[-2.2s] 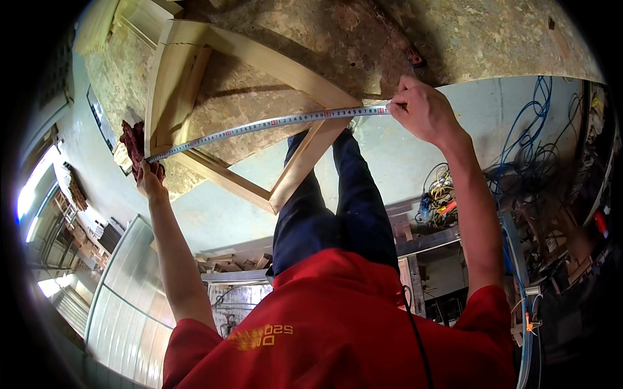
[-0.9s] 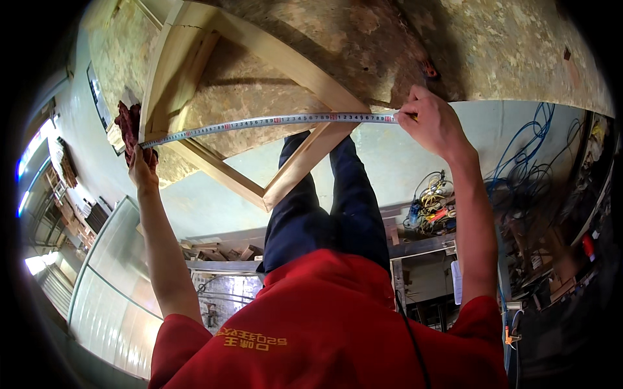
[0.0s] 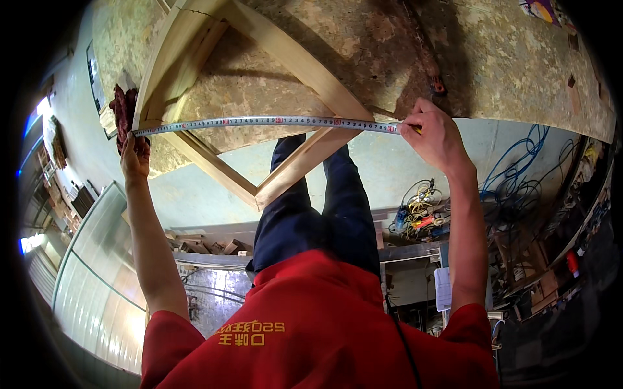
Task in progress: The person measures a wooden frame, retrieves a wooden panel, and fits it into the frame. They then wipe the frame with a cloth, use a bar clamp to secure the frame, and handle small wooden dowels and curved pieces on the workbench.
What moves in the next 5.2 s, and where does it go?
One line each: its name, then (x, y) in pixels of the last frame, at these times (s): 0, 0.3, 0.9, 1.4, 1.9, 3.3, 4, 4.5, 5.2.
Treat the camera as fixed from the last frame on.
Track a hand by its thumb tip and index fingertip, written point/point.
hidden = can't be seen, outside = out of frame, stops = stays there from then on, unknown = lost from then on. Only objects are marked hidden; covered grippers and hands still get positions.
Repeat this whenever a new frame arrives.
yellow tape measure: (414, 127) (419, 139) (488, 43) (495, 67) (495, 67) (495, 67) (495, 67) (495, 67) hidden
square wooden frame: (248, 102) (248, 102) (250, 94) (278, 89) (267, 90) (312, 76) (300, 56) (335, 79) hidden
left hand: (129, 133)/(134, 132) (126, 142)/(136, 133) (236, 150)/(243, 161) (281, 183)/(274, 172) (284, 167)/(285, 158) outside outside (342, 152)/(364, 129) (568, 217)/(572, 215)
right hand: (404, 128)/(407, 128) (407, 136)/(412, 138) (479, 33)/(490, 37) (417, 43)/(434, 38) (377, 30)/(404, 17) (392, 147)/(368, 135) (353, 148)/(343, 146) (435, 216)/(432, 212) (480, 239)/(476, 236)

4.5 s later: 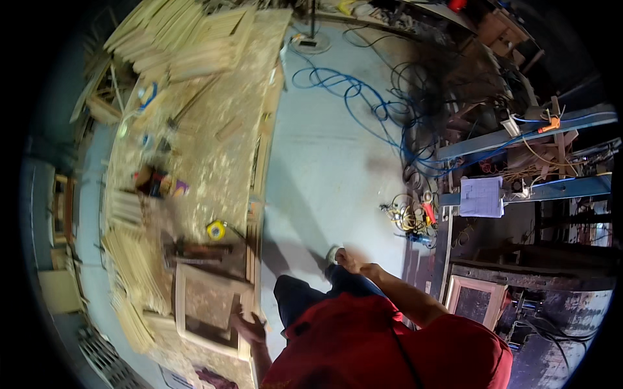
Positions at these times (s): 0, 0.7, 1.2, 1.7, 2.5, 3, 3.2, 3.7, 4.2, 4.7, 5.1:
triangular wooden panel: hidden hidden hidden hidden hidden hidden hidden (465, 37) (466, 32) (482, 39) (505, 19)
left hand: (251, 315)/(239, 304) (344, 91)/(343, 81) outside outside outside (462, 9)/(463, 10) (460, 10)/(460, 11) (474, 20)/(474, 21) (468, 22)/(463, 21) (467, 19)/(464, 20) (481, 21)/(485, 23)
right hand: (338, 257)/(339, 256) (420, 172)/(419, 176) (425, 91)/(426, 90) (425, 101)/(426, 104) (460, 36)/(459, 39) (482, 34)/(482, 35) (484, 37)/(483, 38) (465, 37)/(465, 37) (466, 35)/(466, 32) (481, 40)/(481, 38) (503, 17)/(506, 19)

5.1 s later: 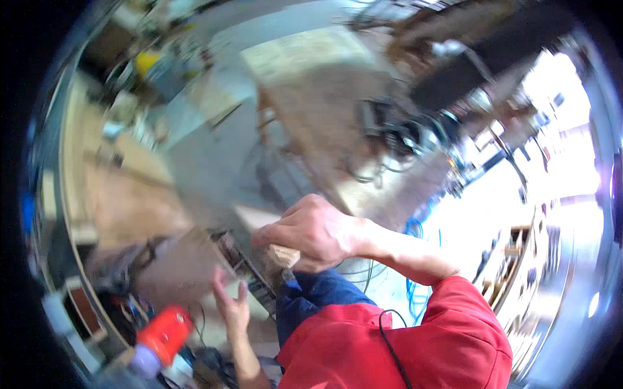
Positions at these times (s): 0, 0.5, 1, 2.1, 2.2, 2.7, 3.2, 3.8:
triangular wooden panel: (273, 243) (488, 273) (512, 258) (539, 220) (537, 216) (533, 218) (532, 225) (532, 227)
left hand: (243, 285)/(219, 269) (434, 268)/(419, 264) (514, 244)/(508, 247) (543, 205)/(540, 203) (543, 203)/(540, 199) (539, 209)/(538, 205) (537, 214)/(538, 216) (535, 210)/(534, 216)
right hand: (281, 262)/(261, 241) (538, 257)/(538, 244) (496, 314)/(490, 301) (530, 237)/(528, 236) (527, 229)/(525, 229) (528, 218)/(526, 216) (528, 217)/(524, 220) (529, 221)/(526, 223)

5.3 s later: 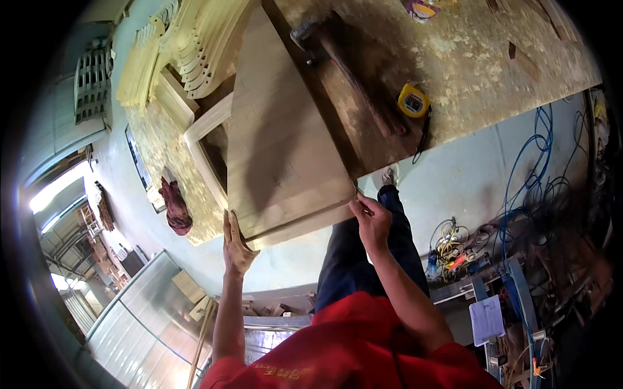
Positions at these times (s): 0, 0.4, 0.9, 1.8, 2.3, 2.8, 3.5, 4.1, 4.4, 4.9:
triangular wooden panel: (279, 151) (278, 151) (281, 146) (279, 141) (279, 138) (284, 139) (295, 173) (559, 199) (578, 187) (597, 123)
left hand: (259, 246)/(230, 208) (259, 249)/(232, 212) (260, 250)/(232, 213) (265, 231)/(266, 205) (268, 233)/(269, 206) (276, 235)/(268, 207) (235, 222)/(228, 234) (590, 103)/(585, 102) unknown
right hand: (351, 200)/(357, 190) (352, 204)/(358, 195) (355, 204)/(360, 196) (337, 159)/(340, 147) (302, 78)/(302, 63) (356, 193)/(360, 185) (373, 241)/(373, 239) (558, 248)/(546, 244) (582, 237)/(568, 233) (611, 160)/(608, 169)

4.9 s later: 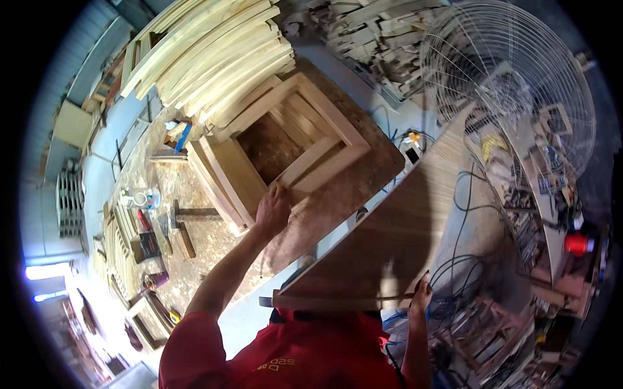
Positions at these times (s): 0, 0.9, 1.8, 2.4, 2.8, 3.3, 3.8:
triangular wooden panel: (385, 248) (351, 165) (381, 172) (400, 134) (414, 159) (358, 224) (343, 240)
square wooden frame: (282, 144) (294, 153) (290, 138) (270, 111) (251, 211) (215, 252) (236, 217)
left hand: (288, 206)/(289, 193) (257, 182)/(245, 182) (308, 185)/(310, 174) (230, 122)/(207, 121) (190, 169)/(185, 194) (164, 233)/(170, 245) (182, 188)/(186, 193)
right hand: (428, 275)/(420, 290) (402, 158)/(402, 176) (433, 157)/(425, 159) (425, 143)/(425, 132) (430, 171)/(430, 165) (395, 232)/(386, 227) (380, 276)/(381, 272)

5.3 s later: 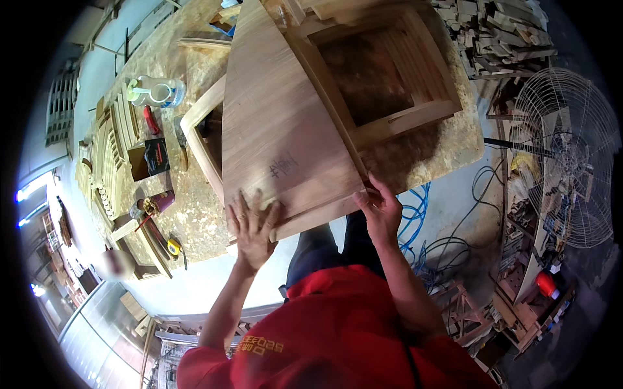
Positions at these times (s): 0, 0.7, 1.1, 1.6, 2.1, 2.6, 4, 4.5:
triangular wooden panel: (277, 141) (280, 135) (281, 134) (279, 131) (280, 133) (279, 128) stops
left hand: (282, 236)/(280, 203) (279, 227)/(283, 199) (281, 230)/(277, 195) (280, 231)/(275, 195) (282, 227)/(274, 192) (279, 225)/(268, 187) (276, 230)/(271, 187) (240, 155)/(226, 148)
right hand: (356, 196)/(367, 178) (360, 191)/(371, 175) (363, 194)/(370, 178) (364, 192)/(370, 180) (362, 194)/(369, 178) (355, 194)/(363, 178) (305, 56)/(306, 43) (349, 161)/(364, 151)

